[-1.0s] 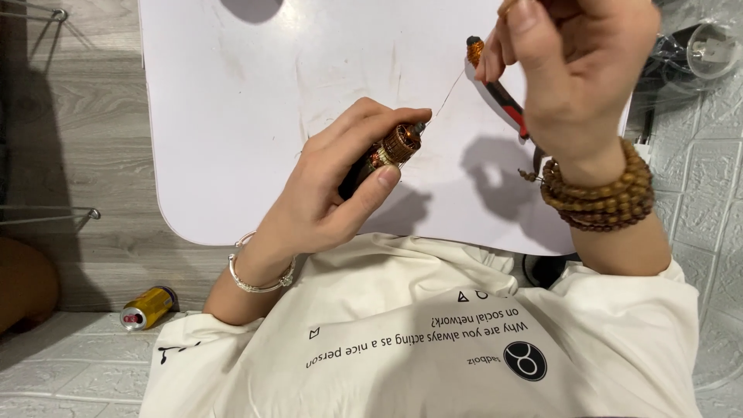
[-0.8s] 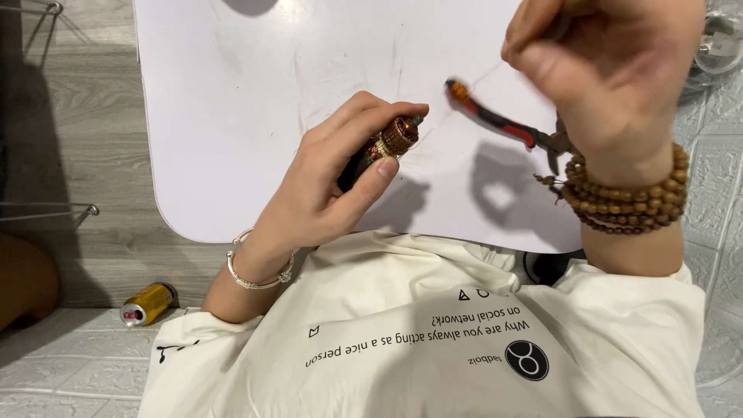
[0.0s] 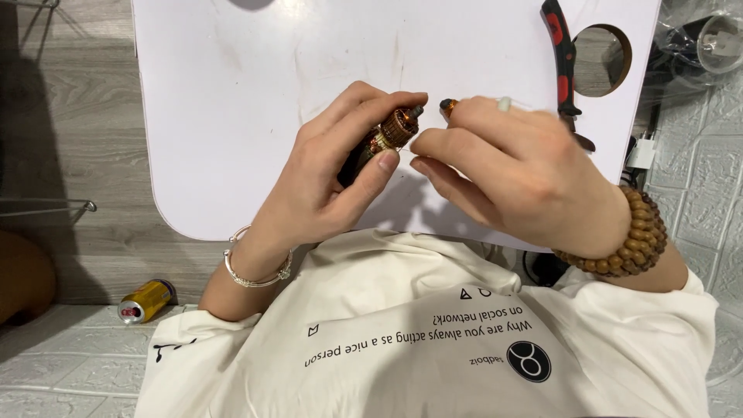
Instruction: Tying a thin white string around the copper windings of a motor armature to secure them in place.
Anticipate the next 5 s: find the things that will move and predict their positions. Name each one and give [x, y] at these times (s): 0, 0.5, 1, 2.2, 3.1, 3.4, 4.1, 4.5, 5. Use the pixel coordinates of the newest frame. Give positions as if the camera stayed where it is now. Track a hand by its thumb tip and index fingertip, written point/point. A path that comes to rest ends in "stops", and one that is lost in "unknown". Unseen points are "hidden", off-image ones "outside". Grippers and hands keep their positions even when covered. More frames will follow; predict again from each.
motor armature with copper windings: [378, 144] [380, 150] [380, 158] [380, 179] [375, 172] [375, 164] [376, 149] stops
thin copper wire strand: [407, 147] [425, 136] [427, 134] [433, 153] [423, 149] [422, 151] [404, 157] stops
left hand: [393, 147]/[419, 99] [397, 157]/[420, 106] [399, 164]/[418, 120] [405, 186]/[425, 156] [394, 178]/[413, 136] [394, 167]/[411, 130] [388, 153]/[412, 112] [391, 153]/[417, 116] [384, 151]/[415, 116]
right hand: [417, 158]/[422, 142] [435, 135]/[444, 132] [438, 130]/[443, 130] [440, 143]/[449, 145] [429, 149]/[436, 149] [436, 156]/[437, 153] [413, 171]/[412, 158] [416, 177]/[406, 160] [430, 173]/[405, 163]

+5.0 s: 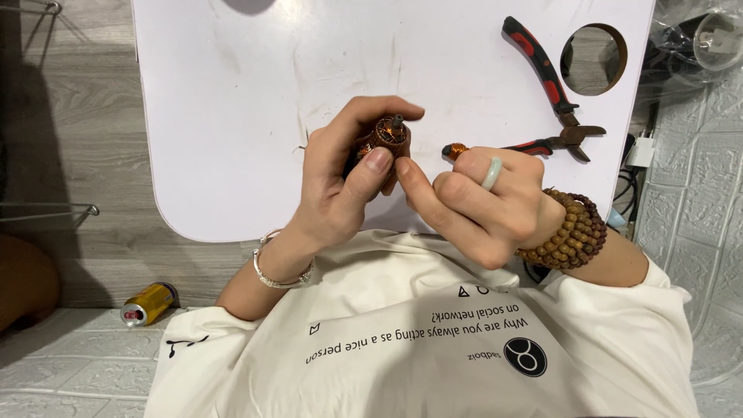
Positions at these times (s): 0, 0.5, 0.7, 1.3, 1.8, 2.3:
motor armature with copper windings: [378, 146] [383, 147] [379, 141] [373, 132] [357, 113] [321, 111]
red and black cutting pliers: [557, 114] [557, 114] [557, 114] [557, 114] [548, 122] [526, 128]
thin copper wire strand: [399, 158] [396, 161] [392, 163] [382, 166] [377, 164] [367, 157]
left hand: [382, 149]/[413, 115] [371, 137]/[408, 117] [370, 124]/[403, 108] [362, 109]/[400, 92] [333, 95]/[359, 62] [279, 105]/[295, 56]
right hand: [428, 171]/[404, 162] [428, 178]/[399, 165] [423, 191]/[396, 165] [401, 179]/[388, 169] [393, 178]/[386, 171] [371, 172]/[373, 162]

